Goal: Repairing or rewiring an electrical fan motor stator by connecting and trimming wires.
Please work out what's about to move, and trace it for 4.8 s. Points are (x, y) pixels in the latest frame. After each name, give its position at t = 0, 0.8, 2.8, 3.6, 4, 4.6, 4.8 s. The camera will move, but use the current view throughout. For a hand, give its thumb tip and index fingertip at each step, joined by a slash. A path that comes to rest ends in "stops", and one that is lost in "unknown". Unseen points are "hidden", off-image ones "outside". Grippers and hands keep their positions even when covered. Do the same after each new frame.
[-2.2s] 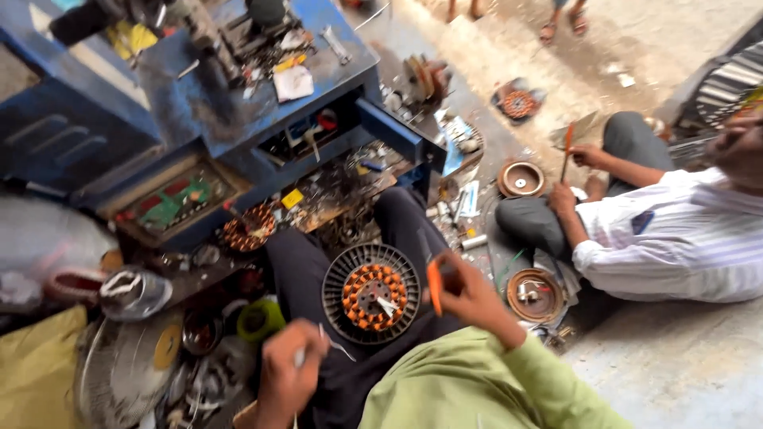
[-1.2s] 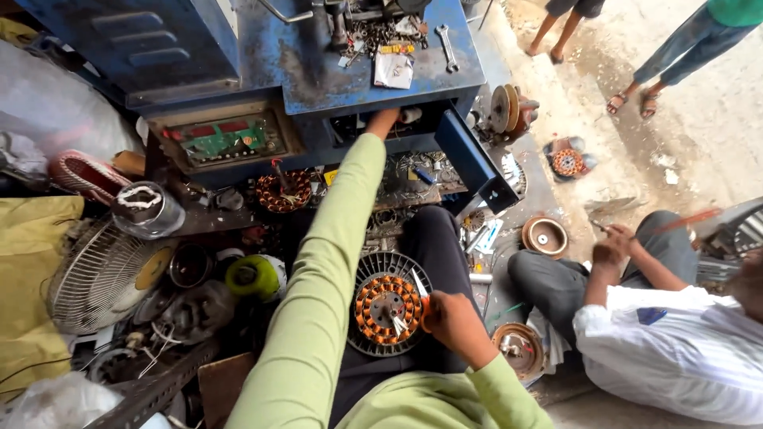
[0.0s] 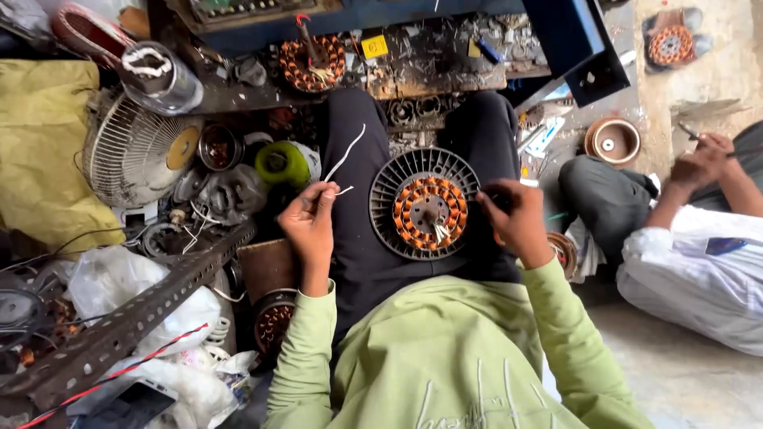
orange-handled scissors: (477, 196) (447, 219) stops
short white string: (347, 155) (332, 190) hidden hidden (305, 149) (314, 168) (327, 188)
left hand: (330, 190)/(328, 183) (357, 183)/(355, 177) unknown
right hand: (480, 196)/(485, 191) (485, 158)/(487, 160) unknown

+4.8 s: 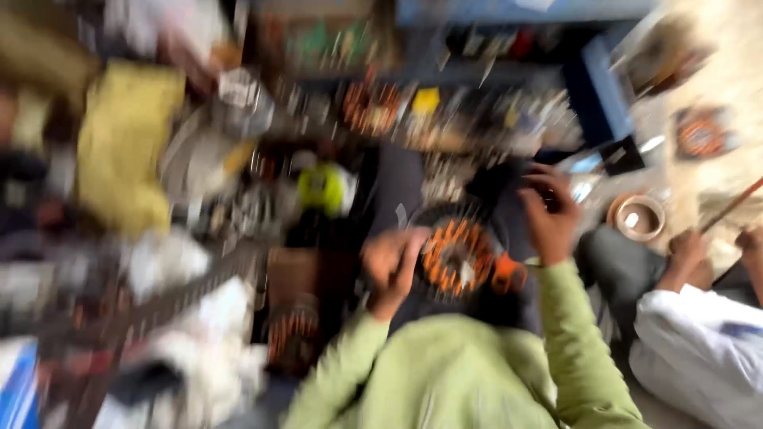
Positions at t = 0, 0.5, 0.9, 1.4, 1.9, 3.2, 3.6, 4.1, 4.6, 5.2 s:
copper-wound fan stator: (457, 256) (457, 256) (457, 256) (457, 256) (457, 256) (466, 265) (462, 263) (459, 267) (456, 269) (472, 276)
short white string: (402, 220) (461, 280) (494, 325) (518, 348) (497, 320) (484, 281) (475, 278) stops
left hand: (413, 236)/(422, 231) (443, 274)/(462, 266) (499, 340)/(494, 327) (515, 346)/(512, 340) (491, 324)/(494, 315) (451, 285)/(443, 275) (455, 284)/(451, 270) (456, 285)/(452, 270) (456, 277)/(451, 273) (431, 271)/(427, 269)
right hand: (522, 189)/(529, 176) (466, 290)/(472, 277) (496, 323)/(499, 323) (590, 342)/(587, 343) (506, 328)/(505, 323) (500, 278)/(501, 271) (489, 280)/(485, 270) (484, 283)/(482, 269) (485, 274)/(485, 263) (507, 315)/(515, 304)

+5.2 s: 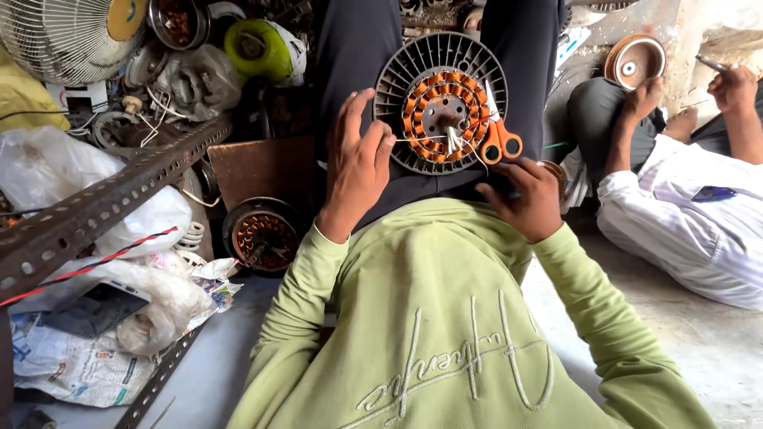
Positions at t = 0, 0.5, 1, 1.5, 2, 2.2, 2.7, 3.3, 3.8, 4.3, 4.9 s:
short white string: (441, 139) (452, 153) (460, 149) (461, 150) (462, 152) (461, 155) (462, 161) (466, 141) (445, 145) (442, 147) (453, 163)
left hand: (391, 134)/(385, 133) (407, 142)/(413, 156) (442, 150)/(439, 128) (450, 156)/(465, 127) (451, 159)/(468, 133) (459, 156)/(457, 132) (469, 174)/(455, 161) (436, 140)/(441, 151) (428, 148)/(418, 147) (422, 158)/(413, 157) (452, 158)/(446, 116)
right hand: (484, 184)/(493, 169) (493, 155)/(498, 156) (479, 155)/(481, 143) (462, 163)/(465, 159) (468, 156)/(468, 150) (471, 162)/(467, 160) (471, 159)/(466, 156) (493, 123)/(513, 125) (490, 130)/(509, 137) (487, 134)/(495, 138) (448, 176)/(469, 170)

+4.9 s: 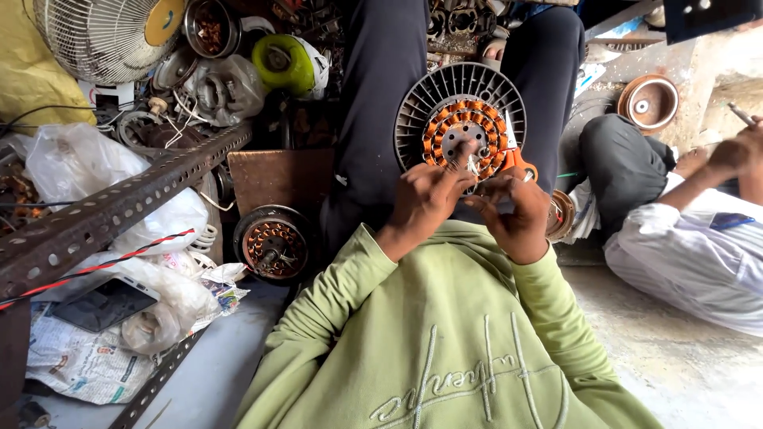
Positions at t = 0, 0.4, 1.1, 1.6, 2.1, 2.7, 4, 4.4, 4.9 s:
short white string: (475, 185) (476, 178) (473, 179) (480, 170) (475, 169) (468, 167) (481, 182) (474, 172) hidden
left hand: (473, 181)/(472, 141) (465, 186)/(481, 149) (467, 184)/(471, 149) (465, 178)/(463, 150) (462, 171)/(479, 167) (432, 177)/(454, 180) (485, 202)/(473, 201) (467, 182)/(459, 172) (497, 169)/(498, 147)
right hand: (468, 197)/(489, 193) (466, 190)/(490, 175) (481, 184)/(480, 184) (501, 164)/(502, 171) (505, 154)/(509, 159) (521, 154)/(527, 157) (491, 198)/(494, 194) (502, 164)/(508, 157) (495, 163)/(502, 151)

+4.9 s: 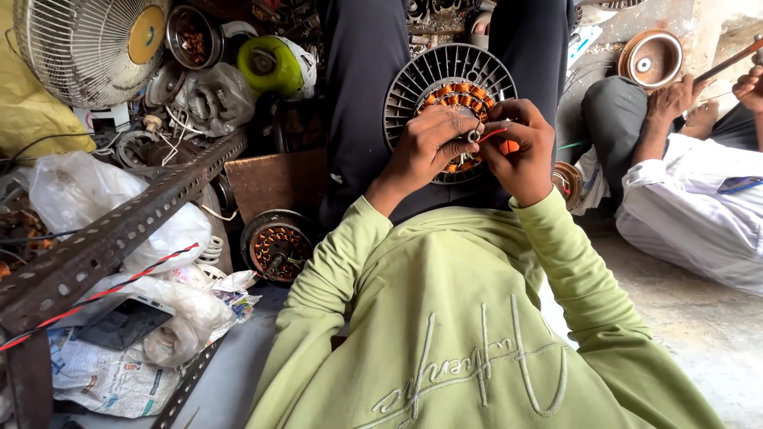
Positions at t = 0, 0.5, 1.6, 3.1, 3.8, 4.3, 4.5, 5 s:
orange-handled scissors: (508, 145) (508, 145) (508, 145) (508, 145) (459, 142) (454, 150) (459, 153) (458, 160)
copper-wound fan stator: (459, 126) (466, 151) (470, 174) (454, 126) (450, 125) (453, 130) stops
left hand: (478, 147)/(476, 124) (486, 176)/(488, 150) (487, 217)/(491, 183) (473, 150)/(469, 126) (468, 149)/(467, 121) (470, 148)/(472, 116) (473, 152)/(476, 120) (479, 155)/(482, 124)
right hand: (478, 142)/(482, 129) (497, 165)/(501, 138) (486, 181)/(486, 171) (454, 176)/(454, 164) (471, 151)/(474, 142) (472, 154)/(467, 123) (477, 154)/(473, 125) (470, 161)/(467, 136)

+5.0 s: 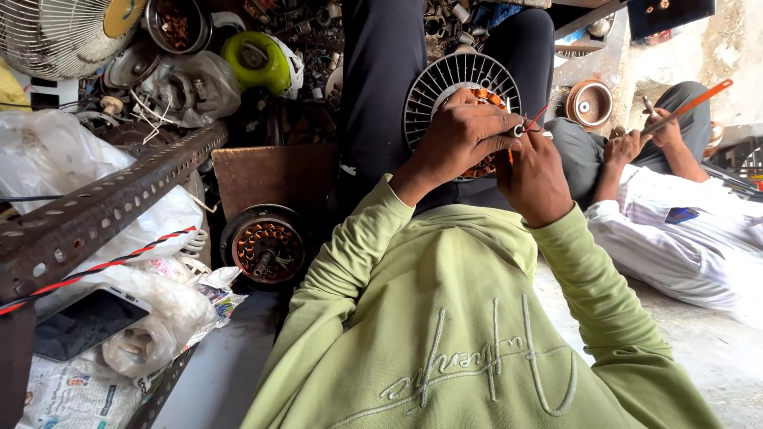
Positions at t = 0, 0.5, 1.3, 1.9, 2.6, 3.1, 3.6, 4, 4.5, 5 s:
copper-wound fan stator: (477, 133) (478, 134) (477, 133) (483, 134) (522, 152) (532, 165) (523, 174) (525, 162) (483, 114) (490, 63)
short white string: hidden hidden hidden hidden (542, 167) (560, 176) (574, 178) (591, 170) (494, 129) (502, 79)
left hand: (521, 148)/(523, 120) (523, 144)/(522, 119) (521, 145)/(519, 119) (523, 148)/(522, 122) (543, 174)/(546, 150) (570, 197)/(577, 160) (585, 198)/(592, 164) (576, 182)/(581, 149) (489, 129)/(493, 110) (467, 89)/(456, 54)
right hand: (498, 158)/(501, 134) (497, 156)/(499, 130) (505, 151)/(507, 139) (500, 155)/(510, 140) (533, 171)/(536, 168) (516, 179)/(520, 163) (522, 175)/(498, 160) (514, 180)/(516, 153) (557, 139)/(569, 126) (531, 21)/outside

